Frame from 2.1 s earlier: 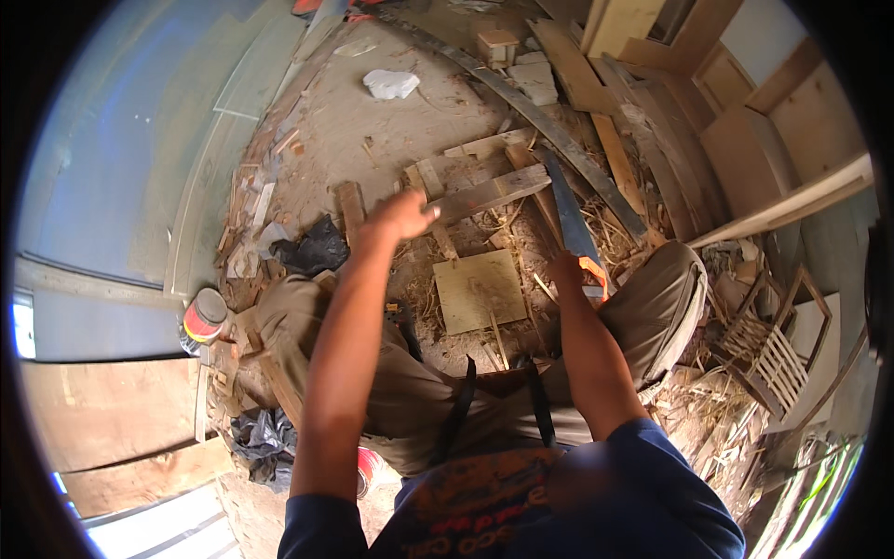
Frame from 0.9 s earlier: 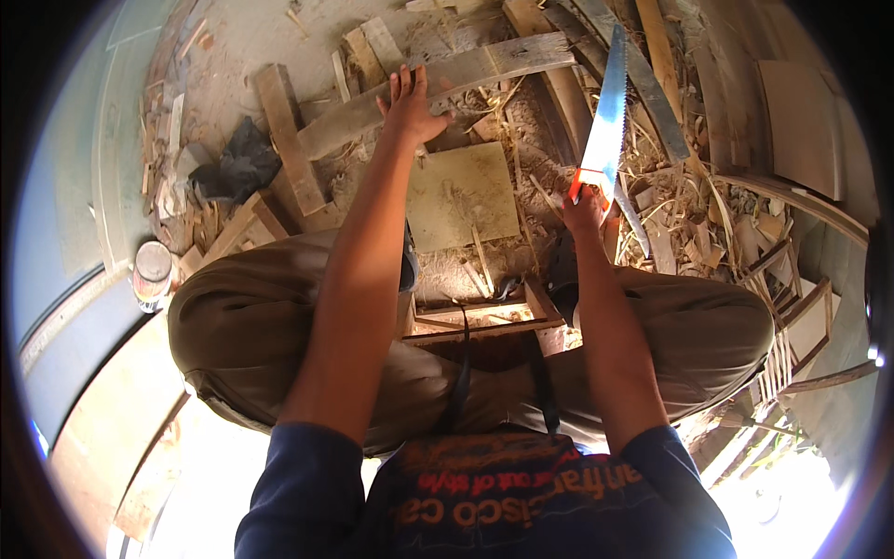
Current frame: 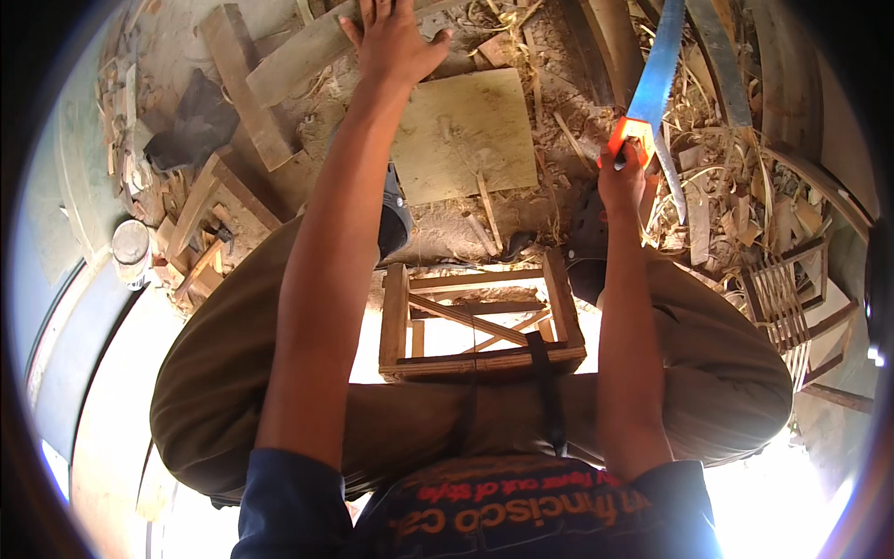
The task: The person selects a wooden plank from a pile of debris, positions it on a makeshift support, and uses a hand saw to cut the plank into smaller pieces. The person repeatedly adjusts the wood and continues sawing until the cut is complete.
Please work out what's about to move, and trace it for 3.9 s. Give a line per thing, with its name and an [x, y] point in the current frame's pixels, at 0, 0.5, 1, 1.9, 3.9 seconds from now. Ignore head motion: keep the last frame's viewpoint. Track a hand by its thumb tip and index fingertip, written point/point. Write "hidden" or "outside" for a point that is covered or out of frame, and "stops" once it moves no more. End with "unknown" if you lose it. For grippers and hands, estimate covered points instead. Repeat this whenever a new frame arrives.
hand saw with orange handle: [651, 87] [669, 92] [677, 94] [645, 70] [536, 9]
weathered wooden plank: [384, 11] [416, 4] [429, 3] [421, 8] [438, 7]
left hand: [444, 32]/outside [450, 41]/outside [444, 37]/outside [444, 40]/outside outside
right hand: [603, 147]/[620, 142] [604, 125]/[611, 136] [608, 125]/[611, 141] [467, 403]/[475, 355] [549, 120]/[571, 78]

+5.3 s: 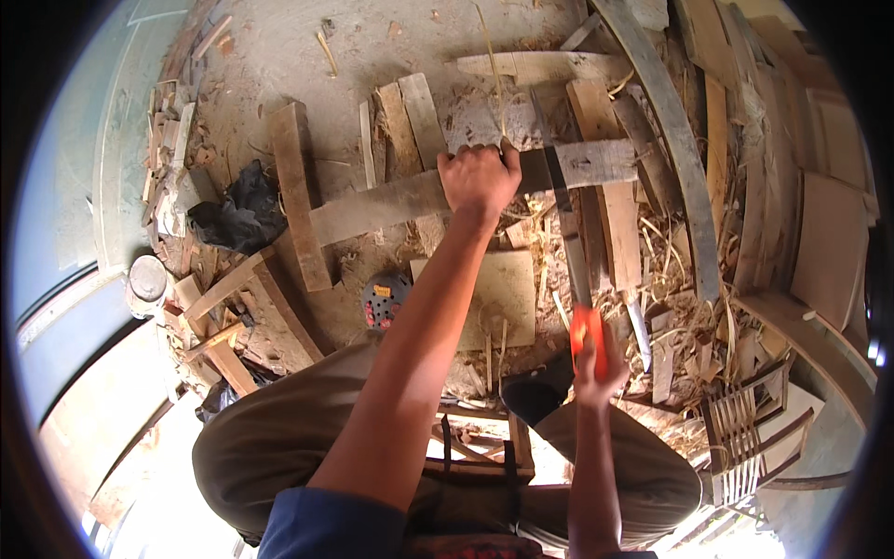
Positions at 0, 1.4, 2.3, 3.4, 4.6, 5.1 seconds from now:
hand saw with orange handle: [577, 266] [574, 206] [563, 189] [601, 235] [560, 254] [573, 273]
left hand: [502, 140]/[487, 164] [501, 130]/[481, 151] [500, 135]/[487, 158] [505, 162]/[491, 182] [505, 147]/[491, 158] [508, 141]/[490, 162]
right hand: [590, 334]/[595, 307] [594, 259]/[602, 241] [590, 258]/[597, 236] [574, 334]/[603, 302] [541, 337]/[551, 332] [566, 346]/[571, 340]

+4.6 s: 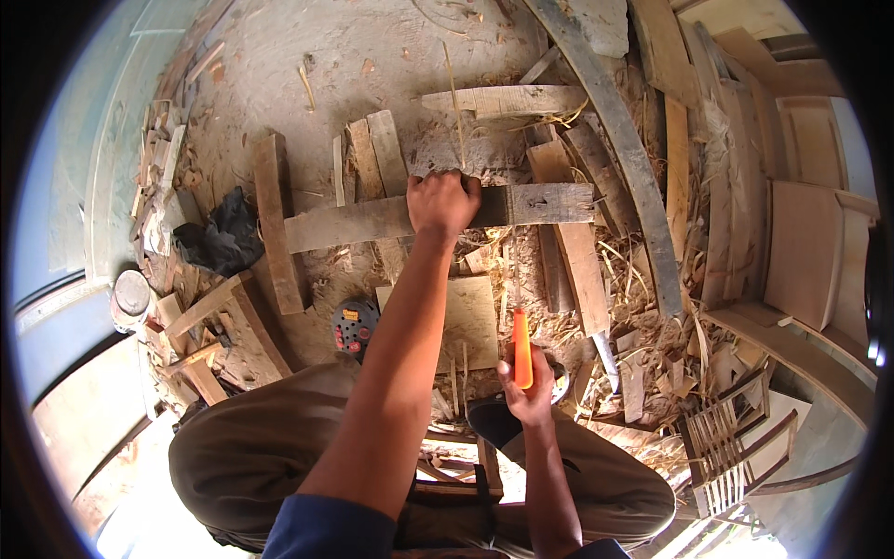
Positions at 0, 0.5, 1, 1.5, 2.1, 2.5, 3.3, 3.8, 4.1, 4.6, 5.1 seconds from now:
hand saw with orange handle: [515, 279] [525, 296] [524, 243] [520, 265] [517, 254] [523, 281] [523, 271] [523, 211] [524, 294] [517, 207] [520, 252]
right hand: [500, 360]/[511, 355] [524, 368]/[529, 362] [520, 321]/[524, 330] [510, 352]/[513, 351] [510, 344]/[512, 348] [525, 355]/[529, 337] [520, 344]/[519, 353] [512, 281]/[517, 294] [517, 373]/[524, 372] [517, 280]/[517, 291] [508, 336]/[515, 328]

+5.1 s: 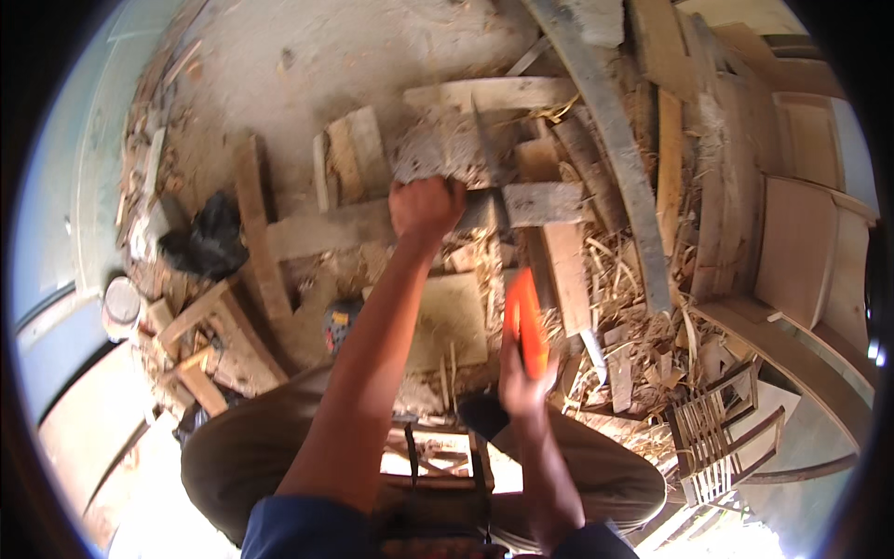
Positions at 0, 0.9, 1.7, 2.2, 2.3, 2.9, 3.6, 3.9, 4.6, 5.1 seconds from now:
hand saw with orange handle: [510, 252] [517, 322] [509, 315] [525, 319] [515, 232] [513, 274] [509, 231] [520, 291] [513, 322] [519, 331]
right hand: [497, 337]/[504, 329] [521, 384]/[520, 378] [507, 388]/[510, 375] [522, 389]/[530, 379] [513, 311]/[515, 333] [517, 354]/[520, 334] [504, 323]/[505, 333] [518, 371]/[517, 373] [509, 398]/[507, 399] [509, 415]/[508, 414]

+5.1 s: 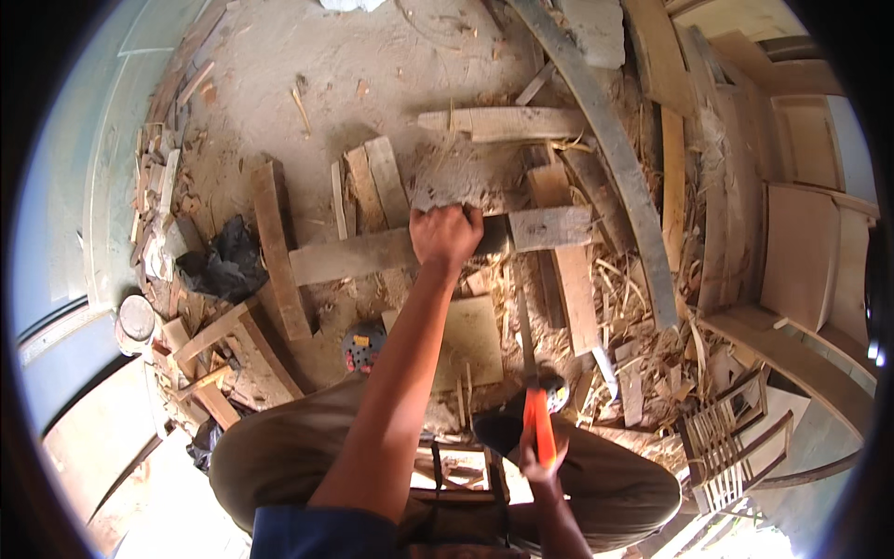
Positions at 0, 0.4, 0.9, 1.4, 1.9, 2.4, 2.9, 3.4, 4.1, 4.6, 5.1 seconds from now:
hand saw with orange handle: [528, 349] [527, 357] [521, 297] [518, 249] [517, 247] [512, 283] [524, 342] [530, 326] [515, 276] [521, 351] [525, 310]
right hand: [521, 429]/[520, 428] [521, 426]/[525, 415] [520, 371]/[520, 377] [515, 333]/[517, 342] [513, 337]/[520, 334] [506, 362]/[510, 366] [518, 414]/[518, 420] [527, 397]/[525, 393] [504, 360]/[504, 362] [509, 419]/[517, 412] [526, 387]/[526, 372]

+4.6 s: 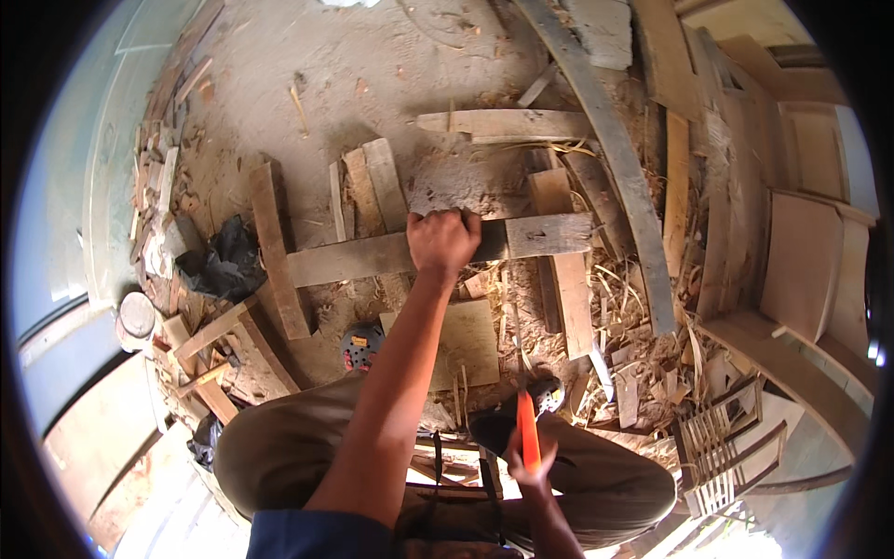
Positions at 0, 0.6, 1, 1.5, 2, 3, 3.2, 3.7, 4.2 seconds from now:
hand saw with orange handle: [520, 356] [526, 316] [531, 311] [521, 268] [519, 269] [523, 308] [540, 317] [594, 372] [576, 387]
left hand: [465, 209]/[455, 226] [472, 218]/[461, 237] [468, 216]/[462, 231] [472, 210]/[461, 228] [471, 209]/[460, 224] [461, 197]/[450, 215] [462, 192]/[448, 209] [496, 236]/[457, 221] [478, 265]/[464, 225]
right hand: [505, 423]/[513, 416] [523, 392]/[523, 378] [522, 388]/[526, 366] [508, 359]/[510, 356] [503, 358]/[506, 357] [524, 382]/[525, 375] [541, 409]/[540, 398] [554, 479]/[549, 476] [531, 481]/[528, 485]

